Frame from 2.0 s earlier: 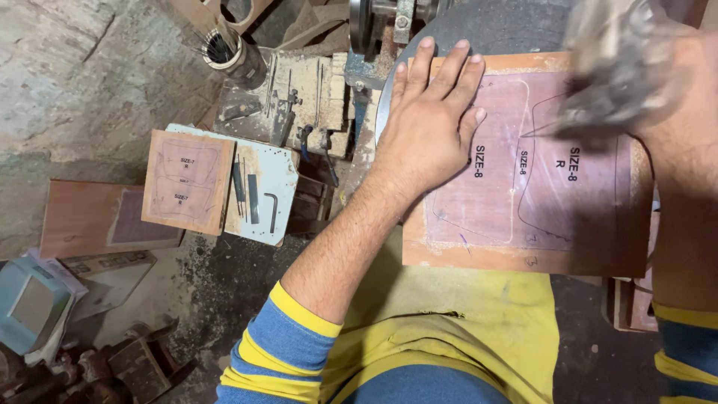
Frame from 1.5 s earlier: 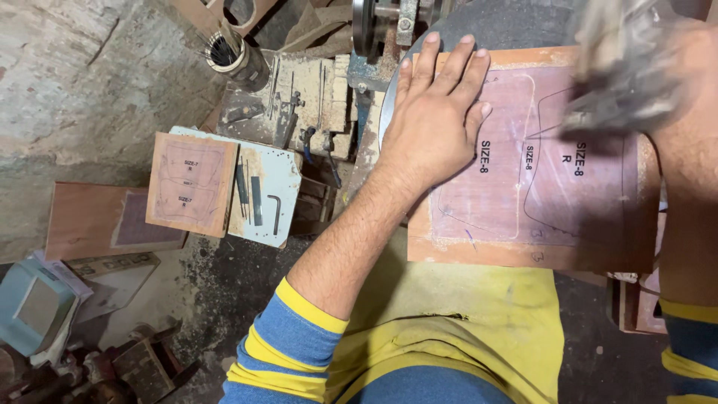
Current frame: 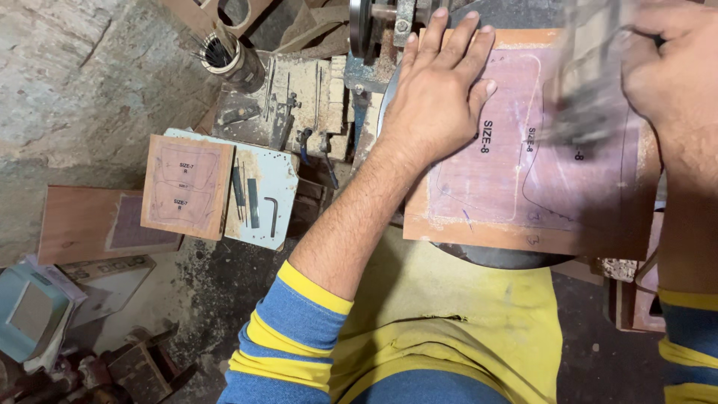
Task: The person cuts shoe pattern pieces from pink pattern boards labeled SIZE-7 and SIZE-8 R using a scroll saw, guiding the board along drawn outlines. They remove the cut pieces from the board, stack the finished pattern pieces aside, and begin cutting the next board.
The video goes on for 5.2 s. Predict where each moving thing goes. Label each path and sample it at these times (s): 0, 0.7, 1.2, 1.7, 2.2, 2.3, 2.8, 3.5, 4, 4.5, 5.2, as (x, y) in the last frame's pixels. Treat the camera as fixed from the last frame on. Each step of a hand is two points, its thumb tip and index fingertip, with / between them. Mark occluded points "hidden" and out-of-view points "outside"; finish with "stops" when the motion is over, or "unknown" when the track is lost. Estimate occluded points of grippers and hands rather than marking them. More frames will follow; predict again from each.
wooden board with pink SIZE-8 R pattern: (530, 144) (518, 162) (509, 170) (503, 170) (497, 163) (495, 162) (500, 168) (498, 171) (495, 187) (494, 182) (499, 181)
pink SIZE-8 R shoe pattern piece: (484, 141) (475, 159) (468, 165) (463, 165) (455, 158) (454, 157) (451, 160) (448, 164) (444, 178) (444, 178) (394, 148)
left hand: (489, 84)/(488, 28) (480, 108)/(478, 58) (472, 116)/(470, 69) (468, 119)/(479, 88) (459, 112)/(471, 79) (458, 111)/(470, 78) (455, 111)/(467, 79) (440, 120)/(420, 49) (414, 203)/(382, 117) (371, 179)/(371, 144) (399, 226)/(349, 159)
right hand: (631, 50)/(616, 38) (614, 76)/(601, 67) (596, 80)/(582, 69) (597, 82)/(581, 70) (602, 76)/(585, 62) (610, 63)/(599, 53) (570, 146)/(574, 140) (593, 234)/(634, 178) (499, 293)/(566, 222) (496, 283)/(570, 229) (485, 303)/(526, 245)

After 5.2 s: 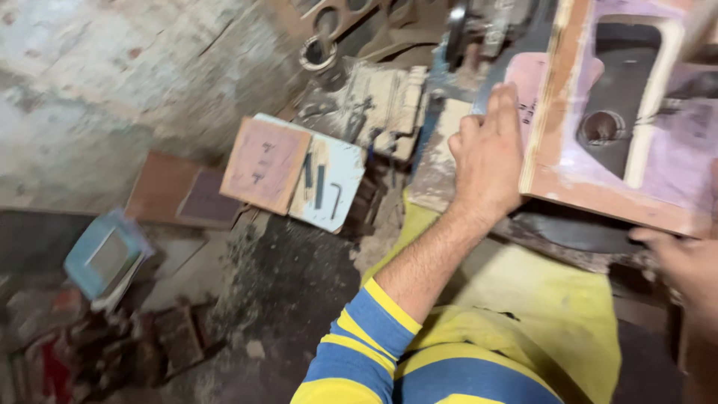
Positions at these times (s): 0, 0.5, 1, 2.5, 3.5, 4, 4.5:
wooden board with pink SIZE-8 R pattern: (645, 118) (540, 118) hidden (620, 132) (601, 152) (601, 152) (606, 145)
pink SIZE-8 R shoe pattern piece: (530, 95) (279, 177) (280, 166) stops
left hand: (531, 157)/(504, 85) (288, 180)/(257, 189) (304, 169)/(280, 171) (530, 149)/(521, 103) (637, 130)/(620, 115) (634, 132)/(621, 116) (528, 160)/(484, 103)
right hand: (604, 241)/(667, 176) (537, 265)/(561, 201) unknown

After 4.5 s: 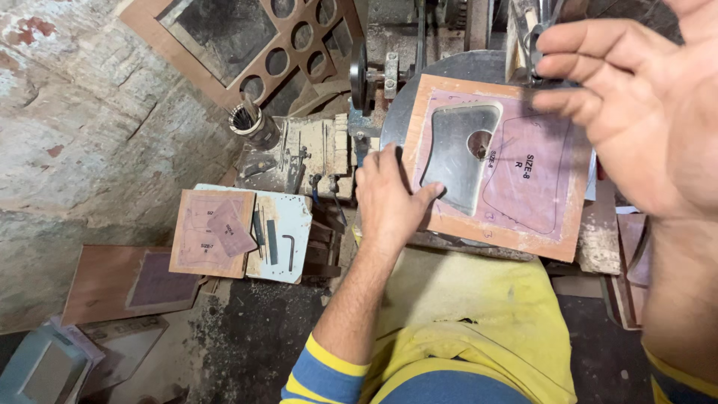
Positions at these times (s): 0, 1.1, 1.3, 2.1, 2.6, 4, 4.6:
wooden board with pink SIZE-8 R pattern: (494, 166) (489, 132) (468, 123) (443, 114) (443, 111) (429, 130) (429, 129)
left hand: (438, 188)/(391, 147) (386, 163)/(396, 158) (366, 161)/(373, 153) (345, 147)/(351, 144) (350, 148)/(355, 141) (374, 146)/(350, 129) (509, 141)/(498, 100)
right hand: (708, 58)/(640, 16) (621, 139)/(565, 122) (580, 134)/(533, 113) (539, 144)/(518, 125) (538, 139)/(512, 120) (580, 82)/(578, 75) (561, 95)/(572, 73)

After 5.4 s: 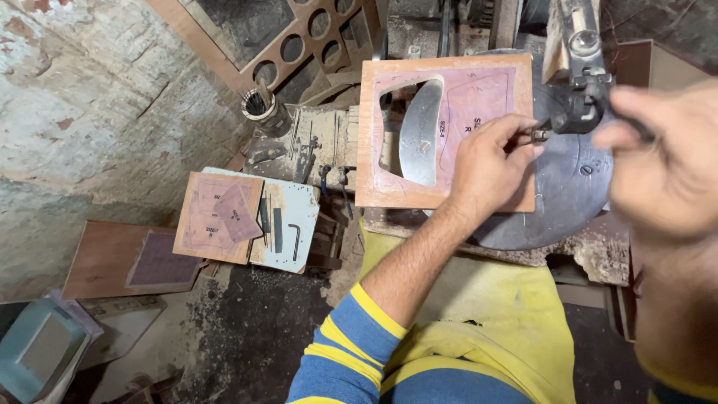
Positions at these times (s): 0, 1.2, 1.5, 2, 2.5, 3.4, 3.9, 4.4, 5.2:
wooden board with pink SIZE-8 R pattern: (445, 132) (453, 130) (453, 129) (453, 125) (455, 116) (459, 107) (459, 104) (459, 103) (463, 94)
left hand: (534, 150)/(529, 128) (471, 221)/(454, 151) (481, 217)/(461, 161) (469, 217)/(460, 157) (467, 207)/(463, 145) (478, 200)/(466, 136) (477, 194)/(467, 131) (480, 192)/(467, 128) (482, 182)/(472, 117)
right hand: (582, 133)/(598, 114) (560, 155)/(560, 152) (584, 153)/(569, 146) (602, 159)/(603, 156) (515, 215)/(536, 135) (521, 208)/(536, 134) (521, 202)/(535, 131) (522, 199)/(537, 131) (523, 189)/(537, 121)

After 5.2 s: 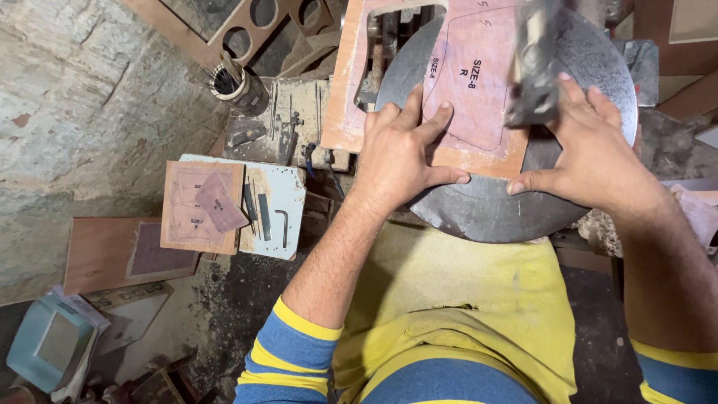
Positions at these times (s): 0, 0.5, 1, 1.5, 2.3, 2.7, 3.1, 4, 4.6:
wooden board with pink SIZE-8 R pattern: (435, 76) (436, 73) (434, 72) (428, 72) (420, 82) (413, 94) (418, 95) (408, 121) (410, 149)
left hand: (462, 186)/(448, 107) (465, 180)/(449, 102) (467, 176)/(447, 99) (473, 176)/(445, 100) (481, 174)/(439, 109) (477, 181)/(434, 122) (462, 123)/(502, 92) (474, 124)/(496, 91) (471, 133)/(484, 92)
right hand: (513, 190)/(531, 105) (514, 184)/(528, 99) (515, 180)/(531, 106) (515, 171)/(527, 101) (522, 160)/(529, 106) (525, 156)/(528, 121) (528, 152)/(528, 119) (478, 173)/(536, 107) (491, 173)/(523, 113)

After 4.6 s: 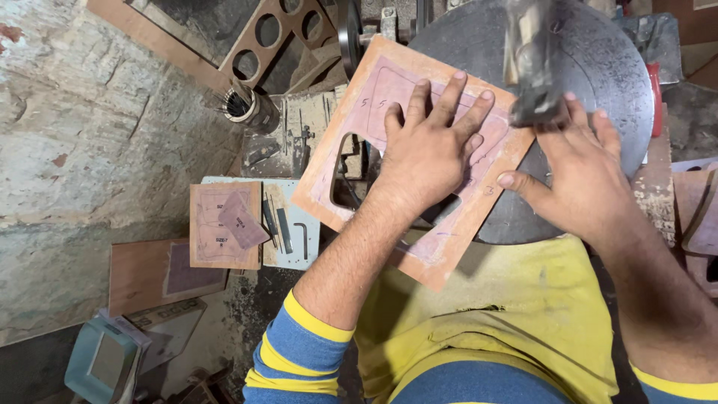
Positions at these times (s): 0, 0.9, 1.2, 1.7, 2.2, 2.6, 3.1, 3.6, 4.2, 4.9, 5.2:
wooden board with pink SIZE-8 R pattern: (415, 160) (434, 189) (440, 195) (453, 196) (466, 202) (469, 198) (471, 195) (475, 187) (482, 182) (481, 189) (473, 180)
left hand: (476, 139)/(487, 96) (477, 150)/(497, 107) (479, 151)/(493, 107) (483, 151)/(489, 105) (481, 150)/(488, 104) (481, 146)/(486, 100) (488, 136)/(493, 92) (494, 130)/(499, 86) (505, 125)/(511, 78) (506, 134)/(518, 88) (497, 129)/(513, 83)
right hand: (501, 179)/(531, 113) (526, 171)/(531, 113) (532, 166)/(528, 114) (540, 151)/(533, 106) (545, 139)/(530, 100) (544, 128)/(532, 109) (559, 125)/(534, 75) (563, 118)/(541, 79) (573, 111)/(551, 69) (577, 126)/(561, 73) (570, 124)/(557, 61)

